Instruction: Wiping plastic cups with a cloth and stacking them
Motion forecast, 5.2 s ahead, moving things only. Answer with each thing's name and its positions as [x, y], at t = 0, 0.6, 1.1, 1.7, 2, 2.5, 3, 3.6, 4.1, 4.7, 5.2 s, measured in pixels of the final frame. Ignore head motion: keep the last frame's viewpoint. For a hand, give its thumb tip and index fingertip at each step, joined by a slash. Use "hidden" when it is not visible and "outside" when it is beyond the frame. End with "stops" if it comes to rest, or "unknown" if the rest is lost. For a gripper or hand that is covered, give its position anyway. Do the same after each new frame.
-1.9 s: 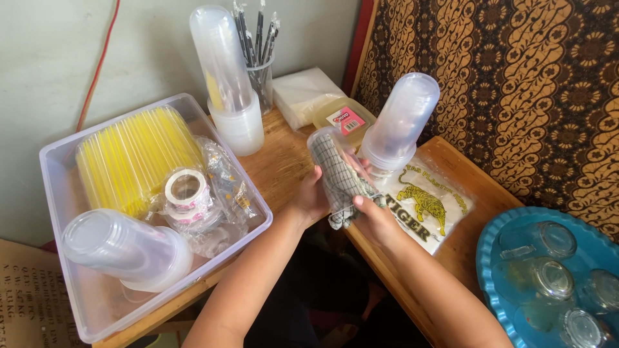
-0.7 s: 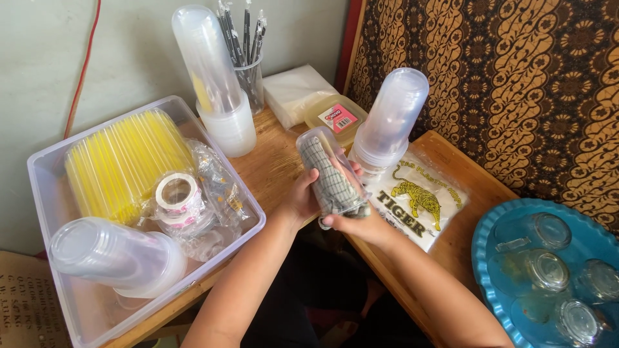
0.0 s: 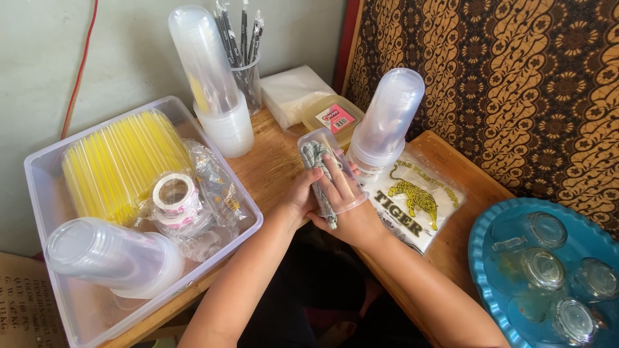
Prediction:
clear plastic cup: [330, 171] [328, 168] [334, 169] [331, 166] [332, 167] [336, 168] [332, 164] [313, 150] stops
green checkered cloth: [320, 181] [331, 179] [324, 180] [333, 177] [334, 175] [325, 178] [335, 179] [319, 194] [352, 188] [343, 173] [342, 174]
left hand: [320, 170]/[345, 154] [319, 169]/[342, 150] [329, 169]/[346, 157] [328, 172]/[341, 150] [332, 173]/[346, 151] [339, 174]/[346, 154] [332, 176]/[339, 145] [304, 150]/[312, 139] [302, 151]/[314, 139] [300, 155]/[322, 148] [292, 150]/[321, 138]
right hand: [310, 217]/[315, 168] [317, 217]/[332, 150] [308, 225]/[318, 165] [352, 173]/[335, 144] [325, 203]/[339, 153] [313, 217]/[319, 166] [335, 194]/[340, 159] [321, 222]/[307, 185] [355, 221]/[346, 186] [340, 197]/[339, 166] [345, 191]/[343, 179]

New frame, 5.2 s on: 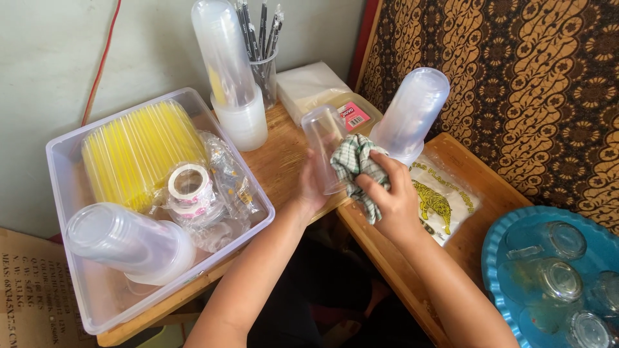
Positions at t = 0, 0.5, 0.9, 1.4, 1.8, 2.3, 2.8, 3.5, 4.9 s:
green checkered cloth: [358, 173] [354, 173] [367, 171] [345, 177] [359, 170] [356, 171] [351, 176] [345, 175] [367, 169]
left hand: [309, 146]/[337, 136] [324, 149]/[346, 146] [307, 149]/[329, 143] [323, 150]/[343, 142] [315, 151]/[335, 143] [323, 147]/[333, 145] [316, 149]/[338, 143] [325, 144]/[342, 140] [310, 155]/[335, 141]
right hand: [360, 191]/[359, 178] [349, 197]/[356, 181] [357, 183]/[366, 171] [348, 197]/[344, 191] [354, 185]/[358, 174] [357, 186]/[357, 178] [346, 197]/[351, 181] [346, 198]/[347, 187] [358, 183]/[365, 165]

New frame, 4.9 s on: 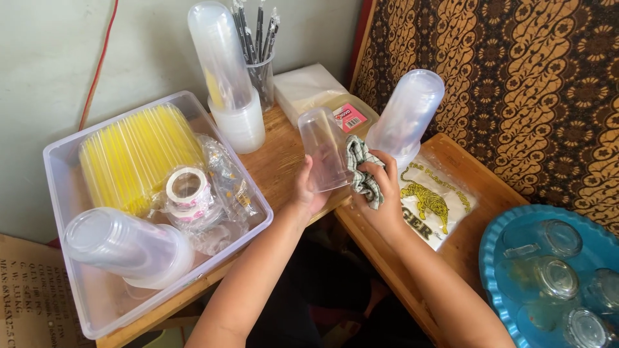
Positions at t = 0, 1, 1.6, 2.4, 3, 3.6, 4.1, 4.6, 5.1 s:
clear plastic cup: [324, 150] [322, 153] [331, 156] [346, 192] [349, 197] [356, 183] [352, 201] stops
green checkered cloth: [363, 170] [347, 183] [391, 166] [360, 171] [378, 191] [355, 202] [364, 181] [358, 183] [359, 181]
left hand: [306, 157]/[331, 143] [303, 157]/[339, 144] [322, 160]/[335, 147] [372, 200]/[349, 157] [364, 215]/[356, 168] [364, 214]/[361, 171] [365, 221]/[355, 185] [363, 211]/[365, 175] [363, 221]/[354, 180]
right hand: [354, 184]/[361, 166] [342, 207]/[351, 189] [381, 185]/[390, 163] [363, 201]/[358, 174] [391, 219]/[383, 198] [365, 235]/[353, 215] [373, 210]/[366, 185] [363, 212]/[357, 188] [357, 209]/[358, 183]

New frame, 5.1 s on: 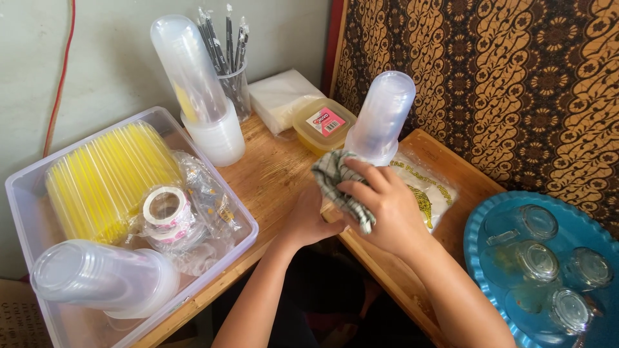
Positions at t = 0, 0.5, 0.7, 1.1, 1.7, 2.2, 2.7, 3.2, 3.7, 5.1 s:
clear plastic cup: [332, 207] [331, 206] [332, 206] [333, 204] [336, 202] [329, 206] [330, 209] [328, 209] [324, 192] [318, 200]
green checkered cloth: [340, 186] [337, 182] [342, 179] [329, 196] [347, 174] [337, 180] [334, 185] [333, 182] [347, 178] [344, 180]
left hand: [349, 225]/[337, 184] [346, 219]/[338, 177] [346, 220]/[333, 185] [347, 215]/[336, 175] [349, 224]/[339, 180] [349, 218]/[337, 172] [344, 215]/[340, 174] [347, 215]/[340, 175] [346, 212]/[321, 168] [331, 207]/[312, 171]
right hand: [341, 213]/[339, 188] [338, 206]/[338, 179] [343, 201]/[342, 176] [329, 225]/[333, 204] [349, 194]/[348, 173] [334, 201]/[336, 181] [333, 211]/[334, 188] [332, 205]/[331, 183] [340, 195]/[346, 177] [341, 193]/[341, 175]

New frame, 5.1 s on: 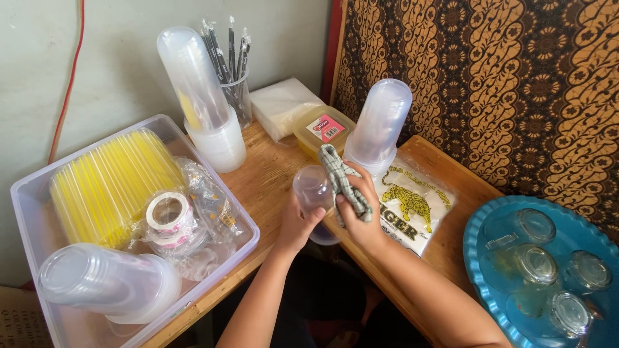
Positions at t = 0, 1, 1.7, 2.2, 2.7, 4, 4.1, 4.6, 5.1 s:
clear plastic cup: [317, 201] [307, 196] [308, 203] [301, 192] [297, 188] [294, 188] [295, 189] [299, 196] [306, 199]
green checkered cloth: [342, 181] [333, 188] [334, 186] [327, 188] [325, 191] [324, 193] [326, 190] [330, 189] [334, 183]
left hand: [330, 208]/[311, 173] [318, 199]/[310, 167] [311, 203]/[295, 166] [316, 195]/[298, 180] [316, 199]/[296, 164] [305, 193]/[298, 175] [304, 191]/[298, 172] [326, 199]/[303, 170] [325, 208]/[298, 167]
right hand: [339, 194]/[339, 176] [326, 206]/[329, 186] [331, 199]/[330, 181] [321, 210]/[322, 189] [317, 212]/[318, 191] [317, 215]/[317, 192] [321, 210]/[321, 188] [323, 208]/[324, 187] [331, 199]/[330, 180]

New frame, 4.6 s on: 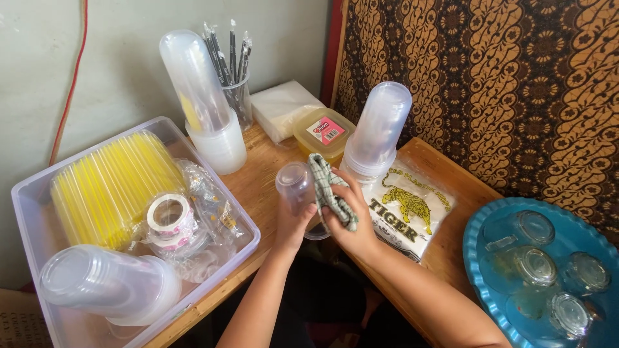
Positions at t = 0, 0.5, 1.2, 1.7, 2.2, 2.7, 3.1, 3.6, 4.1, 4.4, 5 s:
clear plastic cup: [300, 197] [307, 200] [296, 189] [299, 187] [314, 204] [298, 191] [306, 204] [296, 199] [302, 199] [317, 206] [311, 237]
green checkered cloth: [331, 190] [335, 184] [323, 195] [328, 192] [340, 186] [325, 197] [335, 190] [328, 197] [329, 193] [336, 181] [314, 193]
left hand: [326, 200]/[304, 171] [326, 209]/[299, 168] [306, 195]/[298, 178] [310, 191]/[290, 165] [315, 201]/[302, 169] [298, 193]/[300, 177] [316, 203]/[307, 178] [313, 202]/[290, 175] [323, 206]/[299, 173] [331, 220]/[313, 180] [330, 267]/[299, 211]
right hand: [324, 209]/[325, 188] [332, 200]/[331, 181] [317, 218]/[318, 197] [321, 212]/[324, 193] [336, 196]/[337, 178] [320, 221]/[321, 198] [330, 206]/[329, 187] [321, 217]/[323, 196] [323, 211]/[325, 192] [332, 192]/[330, 177] [315, 209]/[313, 191]

